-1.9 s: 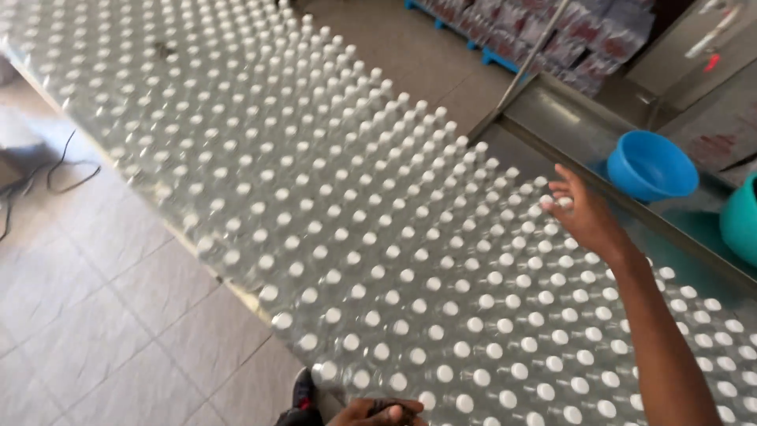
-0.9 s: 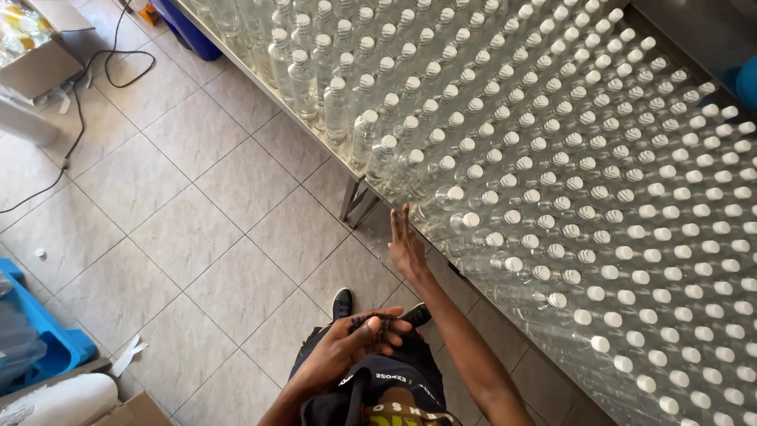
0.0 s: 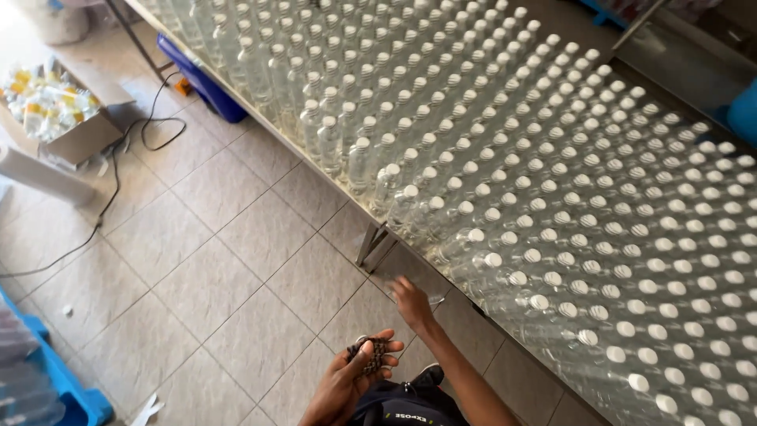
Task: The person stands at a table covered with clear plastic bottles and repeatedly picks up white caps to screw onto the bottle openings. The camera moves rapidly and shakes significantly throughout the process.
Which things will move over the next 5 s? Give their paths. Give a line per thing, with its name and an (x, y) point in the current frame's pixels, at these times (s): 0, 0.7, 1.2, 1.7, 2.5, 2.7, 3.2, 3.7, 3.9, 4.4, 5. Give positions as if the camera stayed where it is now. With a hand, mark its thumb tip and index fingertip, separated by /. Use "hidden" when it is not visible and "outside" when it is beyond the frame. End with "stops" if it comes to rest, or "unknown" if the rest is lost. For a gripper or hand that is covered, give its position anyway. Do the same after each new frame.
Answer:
stack of black-printed cap seals: (369, 354) (547, 400) outside outside (595, 394) (600, 392) (625, 408) (630, 417) (628, 412) (645, 407) (661, 399)
clear printed cap seal: hidden hidden hidden outside (659, 339) (644, 343) (650, 363) (639, 363) (637, 360) (641, 364) hidden
left hand: (368, 343)/(391, 334) (555, 384)/(566, 381) outside outside (604, 385)/(602, 378) (610, 383)/(608, 376) (634, 397)/(629, 387) (639, 408)/(632, 394) (634, 402)/(631, 390) (652, 396)/(652, 387) (681, 400)/(680, 400)
right hand: (397, 293)/(385, 282) outside outside outside (663, 342)/(659, 330) (648, 345)/(641, 333) (652, 371)/(644, 358) (638, 369)/(639, 364) (638, 371)/(641, 360) (635, 371)/(633, 349) (682, 404)/(683, 392)

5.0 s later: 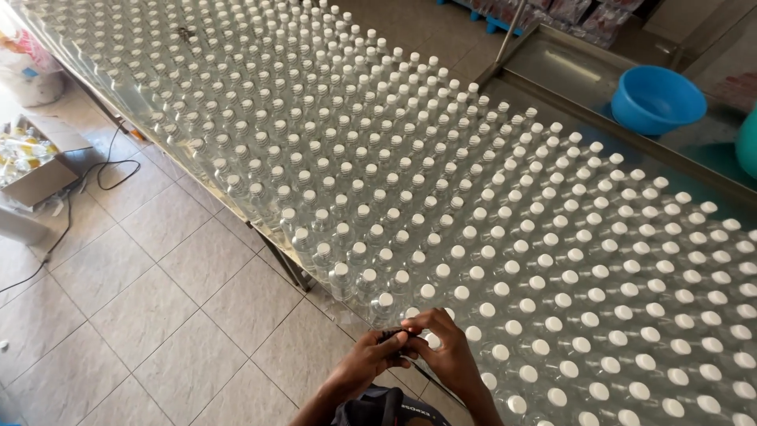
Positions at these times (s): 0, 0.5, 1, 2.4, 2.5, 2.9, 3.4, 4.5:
stack of black-printed cap seals: (394, 337) (413, 341) (381, 338) (368, 342) (368, 341) (370, 334) (377, 327) (377, 307)
clear printed cap seal: hidden (428, 336) (445, 270) (429, 291) (429, 291) (427, 291) (421, 288) hidden
clear printed cap seal: hidden hidden hidden hidden hidden hidden (393, 321) (446, 261)
left hand: (404, 335)/(420, 340) (421, 341)/(436, 347) (382, 329)/(400, 324) (368, 329)/(384, 322) (367, 328)/(385, 321) (371, 322)/(389, 316) (387, 323)/(403, 331) (377, 293)/(398, 294)
right hand: (406, 339)/(403, 326) (431, 342)/(435, 331) (452, 274)/(446, 267) (426, 300)/(431, 297) (424, 302)/(430, 299) (423, 302)/(430, 293) (390, 327)/(394, 321) (450, 256)/(446, 248)

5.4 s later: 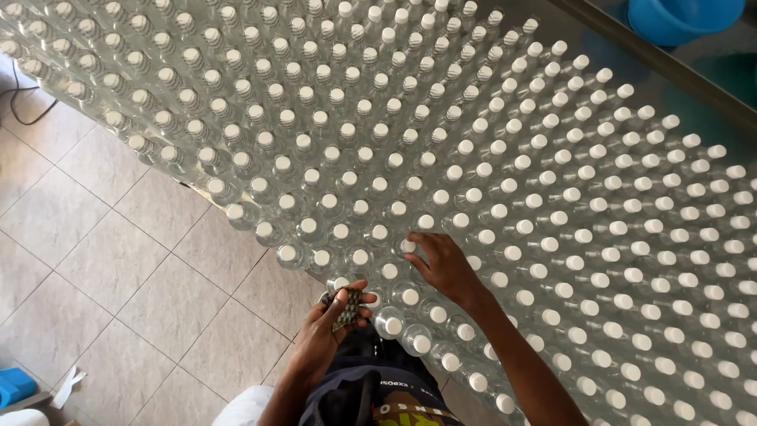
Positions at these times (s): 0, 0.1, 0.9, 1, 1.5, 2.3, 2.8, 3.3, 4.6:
stack of black-printed cap seals: (344, 308) (349, 307) (339, 293) (333, 293) (308, 299) (320, 276) (325, 275) (349, 281) (336, 277)
clear printed cap seal: hidden hidden (347, 289) (347, 288) (343, 281) (425, 218) (423, 219) (418, 220) hidden
clear printed cap seal: hidden hidden hidden hidden hidden hidden hidden (363, 265) (439, 192)
left hand: (342, 292)/(365, 283) (348, 291)/(369, 283) (348, 292)/(367, 297) (343, 295)/(359, 302) (313, 294)/(337, 292) (321, 263)/(347, 261) (327, 260)/(351, 260) (356, 264)/(380, 271) (334, 264)/(359, 263)
right hand: (406, 258)/(408, 239) (406, 257)/(406, 237) (351, 296)/(350, 284) (349, 300)/(347, 278) (348, 290)/(354, 270) (429, 229)/(422, 218) (423, 232)/(429, 211) (360, 273)/(360, 258) (446, 189)/(439, 177)

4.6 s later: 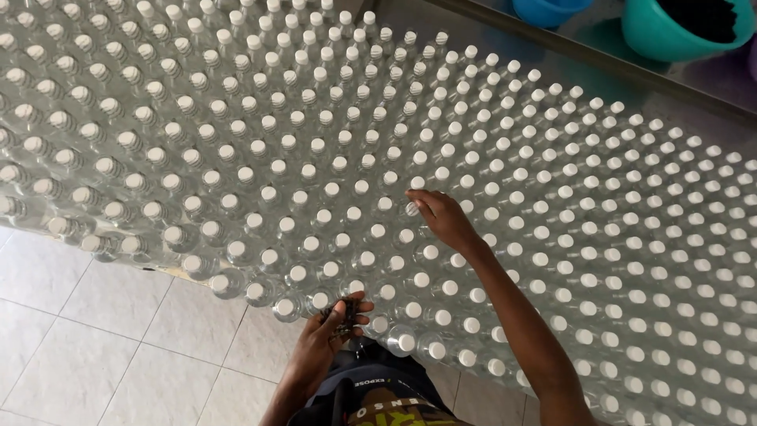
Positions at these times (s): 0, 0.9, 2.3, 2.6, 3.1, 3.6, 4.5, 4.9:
stack of black-printed cap seals: (344, 316) (346, 315) (373, 309) (360, 311) (348, 314) (343, 315) (339, 319) (338, 320)
clear printed cap seal: hidden hidden (394, 278) (420, 176) (418, 183) stops
left hand: (340, 304)/(361, 295) (341, 303)/(362, 294) (373, 298)/(391, 288) (355, 292)/(379, 289) (341, 297)/(365, 293) (335, 298)/(359, 293) (331, 302)/(358, 296) (331, 305)/(356, 297)
right hand: (418, 202)/(407, 193) (417, 218)/(415, 212) (393, 281)/(390, 272) (423, 169)/(418, 161) (418, 186)/(422, 176) (421, 188)/(422, 185) (419, 191)/(412, 176) (424, 194)/(406, 181)

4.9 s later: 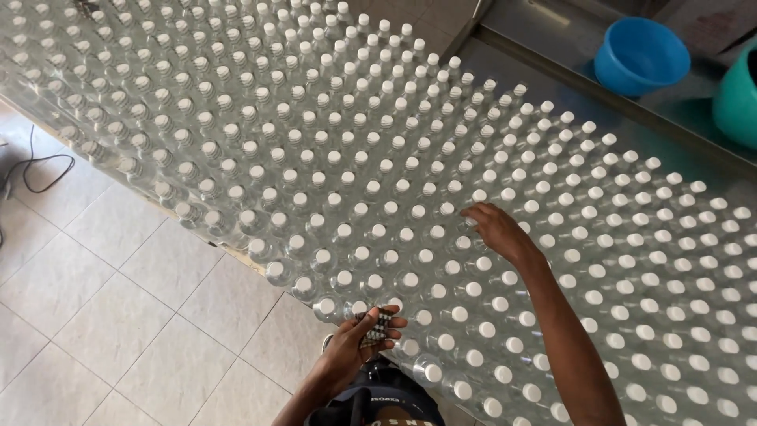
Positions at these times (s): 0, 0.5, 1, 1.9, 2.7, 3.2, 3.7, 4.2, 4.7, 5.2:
stack of black-printed cap seals: (376, 328) (377, 328) (394, 317) (410, 327) (386, 325) (388, 326) (389, 321) (402, 314) (419, 321) (390, 328)
clear printed cap seal: hidden hidden hidden (421, 316) (481, 190) (481, 195) (480, 196) hidden hidden hidden
clear printed cap seal: hidden hidden hidden hidden hidden hidden hidden hidden (431, 311) (497, 170)
left hand: (373, 311)/(396, 311) (371, 313)/(394, 313) (392, 305)/(413, 301) (413, 314)/(434, 323) (381, 310)/(403, 309) (384, 310)/(405, 310) (384, 304)/(408, 304) (401, 302)/(421, 299) (421, 314)/(439, 322) (386, 311)/(405, 310)
right hand: (477, 231)/(462, 215) (478, 234)/(459, 218) (443, 283)/(436, 271) (426, 315)/(421, 297) (483, 180)/(476, 175) (478, 202)/(482, 191) (480, 202)/(472, 188) (437, 274)/(432, 262) (433, 312)/(432, 299) (500, 162)/(495, 154)

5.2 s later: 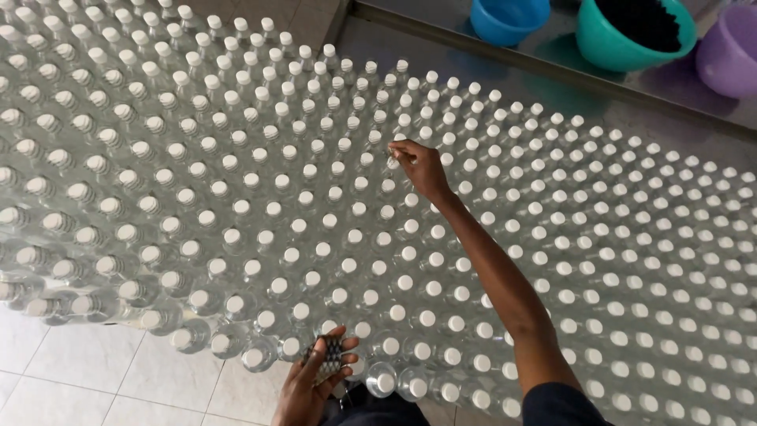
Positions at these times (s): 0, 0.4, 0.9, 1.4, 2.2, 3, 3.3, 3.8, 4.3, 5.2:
stack of black-printed cap seals: (328, 357) (320, 355) (320, 354) (318, 351) (316, 340) (355, 319) (339, 329) (324, 335) (328, 333) (328, 307)
clear printed cap seal: hidden hidden hidden hidden hidden (361, 303) (394, 167) (403, 136) (402, 136) hidden
left hand: (318, 343)/(340, 331) (313, 340)/(334, 328) (311, 339)/(333, 328) (309, 337)/(332, 325) (303, 328)/(328, 314) (352, 312)/(376, 312) (333, 317)/(353, 308) (317, 323)/(335, 315) (321, 321)/(339, 312) (318, 296)/(343, 284)
right hand: (394, 151)/(388, 144) (393, 164)/(394, 156) (395, 161)/(397, 160) (395, 168)/(388, 162) (392, 173)/(385, 151) (364, 304)/(357, 292) (397, 162)/(392, 155) (407, 131)/(401, 128) (398, 143)/(402, 131) (355, 246)/(350, 239)

